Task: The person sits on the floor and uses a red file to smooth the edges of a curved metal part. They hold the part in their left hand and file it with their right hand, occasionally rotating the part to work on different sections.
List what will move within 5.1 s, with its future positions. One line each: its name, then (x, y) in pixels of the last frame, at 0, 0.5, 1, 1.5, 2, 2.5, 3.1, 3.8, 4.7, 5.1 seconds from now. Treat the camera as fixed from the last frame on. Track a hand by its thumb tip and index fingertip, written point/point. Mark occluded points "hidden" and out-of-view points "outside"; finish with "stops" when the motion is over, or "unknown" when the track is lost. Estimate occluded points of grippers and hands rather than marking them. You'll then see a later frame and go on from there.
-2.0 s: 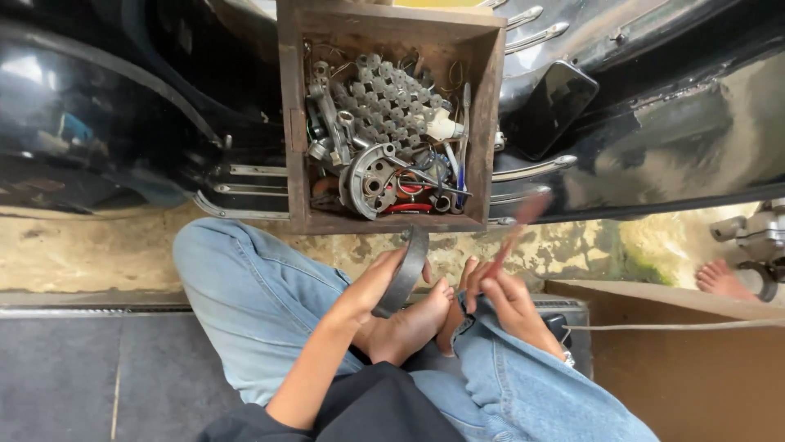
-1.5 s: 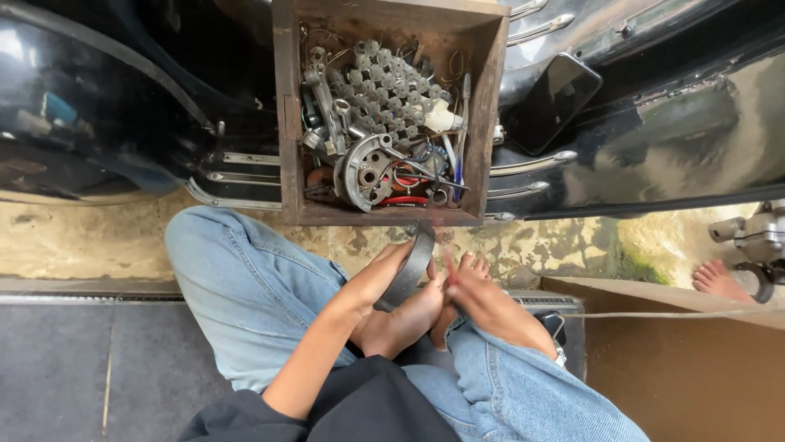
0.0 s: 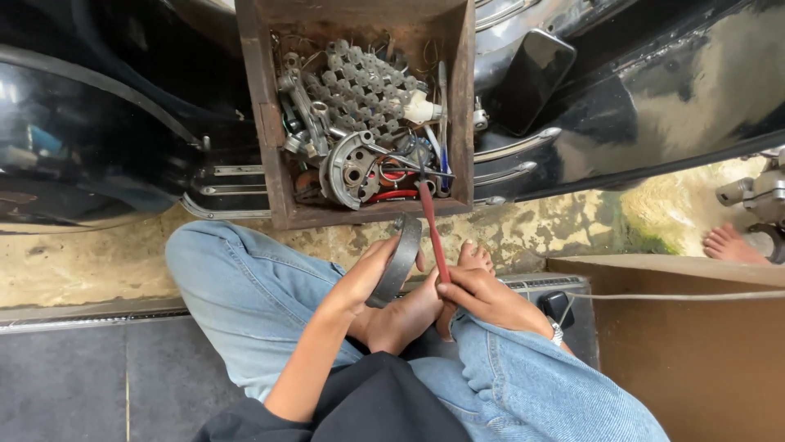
red-handled brush (file): (435, 239) (432, 223) (481, 213) (480, 214) (428, 237) (495, 208) (428, 232) (431, 244) (438, 232) (465, 238)
right hand: (445, 289)/(439, 299) (453, 274)/(446, 277) (462, 257)/(449, 268) (459, 267)/(449, 272) (447, 289)/(445, 298) (473, 253)/(460, 265) (443, 277)/(426, 267) (432, 293)/(440, 308) (462, 273)/(456, 278) (472, 277)/(473, 294)

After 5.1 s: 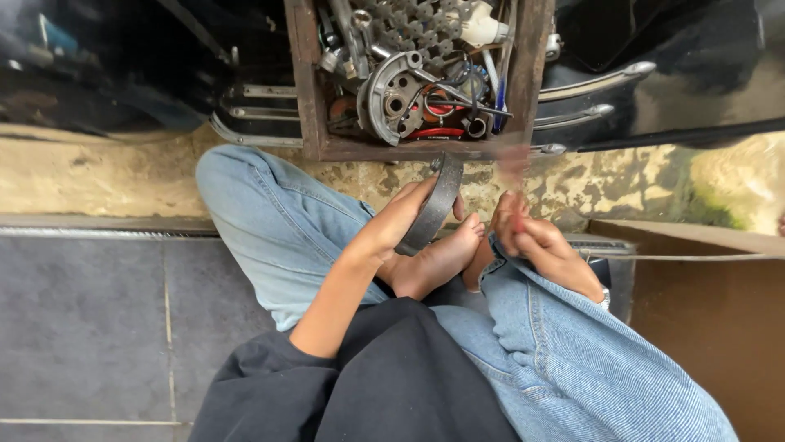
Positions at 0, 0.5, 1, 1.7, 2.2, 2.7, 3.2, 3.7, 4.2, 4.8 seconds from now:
curved grey metal brake shoe: (435, 205) (443, 193) (439, 200) (451, 199) (455, 202) (448, 203) (456, 210) (458, 207) (448, 201) (451, 212)
red-handled brush (file): (515, 190) (621, 198) (467, 230) (456, 237) (469, 221) (519, 223) (532, 222) (479, 228) (485, 217) (478, 241)
left hand: (445, 172)/(460, 211) (454, 160)/(463, 179) (450, 170)/(459, 190) (456, 179)/(484, 213) (468, 187)/(476, 181) (448, 171)/(467, 199) (459, 184)/(482, 206) (453, 191)/(467, 220) (446, 186)/(467, 213) (447, 188)/(463, 214)
right hand: (516, 234)/(514, 252) (564, 227)/(550, 266) (487, 246)/(497, 268) (498, 227)/(487, 244) (516, 221)/(516, 244) (584, 229)/(573, 257) (557, 220)/(532, 239) (529, 222)/(525, 236) (550, 229)/(553, 248) (536, 234)/(535, 254)

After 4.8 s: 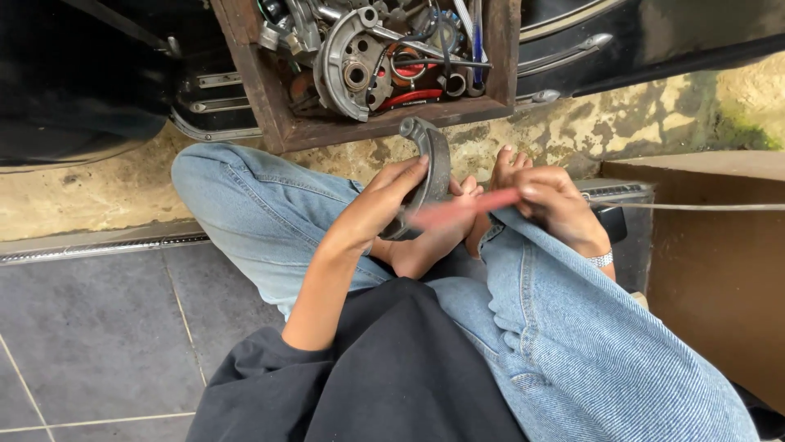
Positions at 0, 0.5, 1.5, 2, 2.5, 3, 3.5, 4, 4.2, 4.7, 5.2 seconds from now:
curved grey metal brake shoe: (430, 180) (430, 180) (413, 173) (411, 178) (423, 172) stops
red-handled brush (file): (466, 206) (489, 230) (534, 175) (515, 198) (737, 171) (450, 222) (596, 282) (455, 156) (456, 165) (454, 215) (653, 148)
left hand: (422, 155)/(444, 180) (426, 148)/(454, 178) (411, 136)/(427, 166) (431, 156)/(430, 181) (422, 139)/(446, 164) (416, 142)/(445, 168) (422, 142)/(439, 169) (432, 163)/(445, 176) (426, 174)/(443, 183) (421, 148)/(447, 166) (421, 148)/(445, 169)
right hand: (527, 190)/(529, 212) (563, 215)/(556, 236) (543, 181)/(547, 209) (562, 192)/(553, 225) (482, 231)/(505, 142) (500, 202)/(511, 224) (545, 215)/(557, 244) (503, 167)/(502, 196) (498, 171)/(502, 201) (496, 175)/(502, 199) (597, 143)/(566, 180)

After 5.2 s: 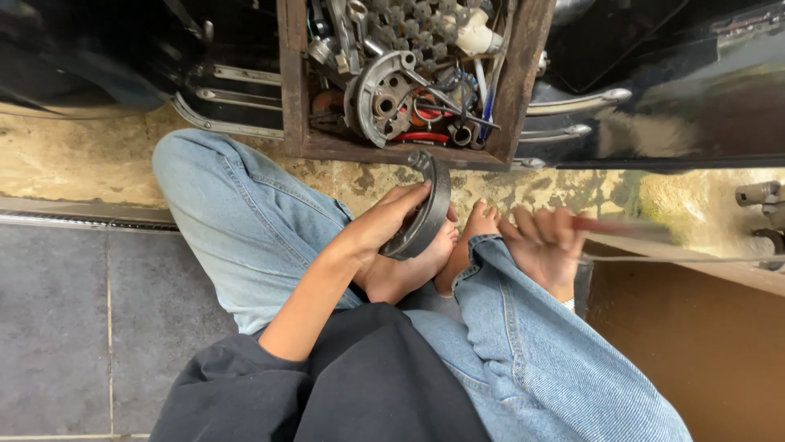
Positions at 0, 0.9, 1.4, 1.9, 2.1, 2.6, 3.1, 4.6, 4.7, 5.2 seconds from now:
red-handled brush (file): (613, 227) (436, 233) (591, 257) (450, 223) (498, 247) (444, 206) (441, 213) (602, 207) (461, 198) (456, 204)
left hand: (433, 184)/(449, 207) (432, 182)/(451, 215) (435, 182)/(451, 211) (427, 183)/(441, 204) (428, 181)/(443, 212) (432, 211)/(445, 217) (416, 179)/(435, 206) (425, 179)/(456, 213) (408, 167)/(455, 208) (412, 172)/(460, 212)
right hand: (572, 214)/(541, 240) (487, 225)/(473, 232) (527, 213)/(516, 217) (503, 209)/(494, 237) (531, 221)/(517, 252) (483, 203)/(480, 229) (489, 213)/(489, 240) (550, 211)/(530, 242) (515, 206)/(500, 228) (498, 206)/(494, 235)

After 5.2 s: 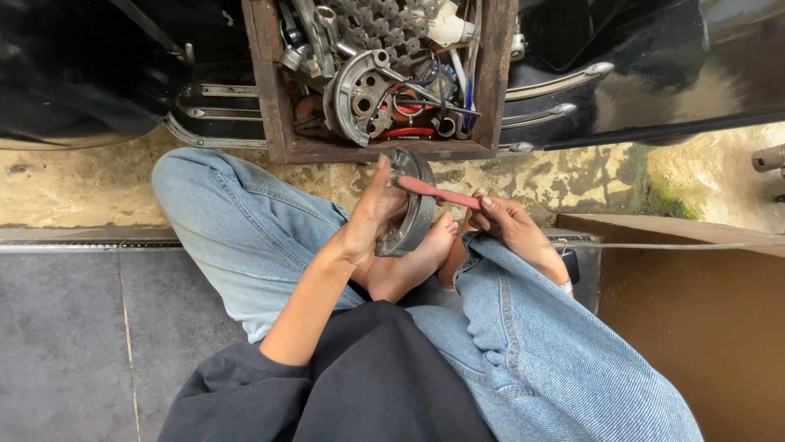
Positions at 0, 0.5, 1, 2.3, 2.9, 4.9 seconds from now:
curved grey metal brake shoe: (416, 206) (409, 194) (398, 194) (413, 203) (400, 201) (402, 200)
red-handled brush (file): (442, 194) (446, 208) (504, 208) (511, 226) (442, 193) (476, 257)
left hand: (388, 165)/(445, 201) (432, 213)/(425, 204) (372, 189)/(418, 197) (403, 187)/(441, 207) (395, 167)/(434, 204) (396, 171)/(429, 201)
right hand: (484, 192)/(483, 221) (483, 190)/(474, 211) (508, 195)/(505, 229) (530, 209)/(519, 242) (492, 211)/(500, 241) (485, 248)/(491, 271)

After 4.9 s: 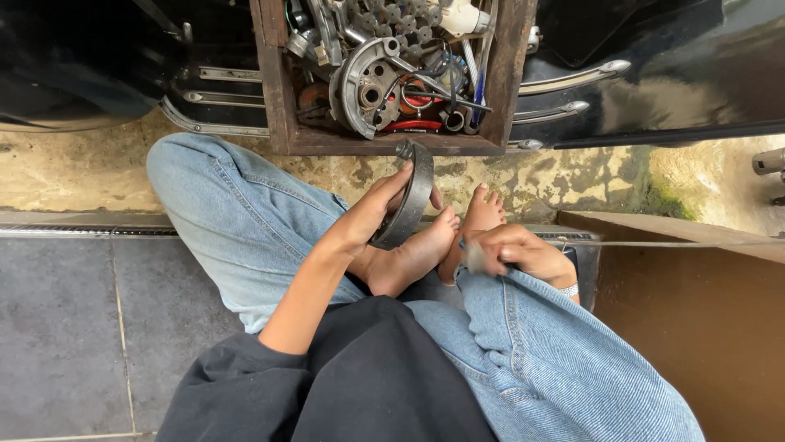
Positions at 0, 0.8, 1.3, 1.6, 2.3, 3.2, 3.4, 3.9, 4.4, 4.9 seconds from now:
curved grey metal brake shoe: (412, 196) (424, 203) (427, 207) (429, 207) (423, 206) (432, 215) (439, 211) (468, 174) (479, 181) (459, 189)
red-handled brush (file): (486, 257) (448, 229) (546, 223) (510, 229) (463, 211) (453, 230) (462, 221) (457, 198) (505, 209) (508, 213)
left hand: (407, 166)/(439, 198) (427, 169)/(452, 206) (433, 172)/(461, 213) (430, 174)/(463, 217) (430, 173)/(450, 224) (442, 180)/(462, 221) (444, 181)/(464, 218) (468, 143)/(481, 202) (476, 143)/(487, 187) (455, 157)/(470, 175)
right hand: (495, 247)/(500, 270) (512, 204)/(500, 232) (540, 193)/(524, 223) (538, 192)/(515, 219) (516, 195)/(491, 212) (500, 202)/(485, 203) (497, 219)/(486, 222) (496, 229)/(479, 214) (561, 211)/(548, 220) (547, 211)/(529, 226)

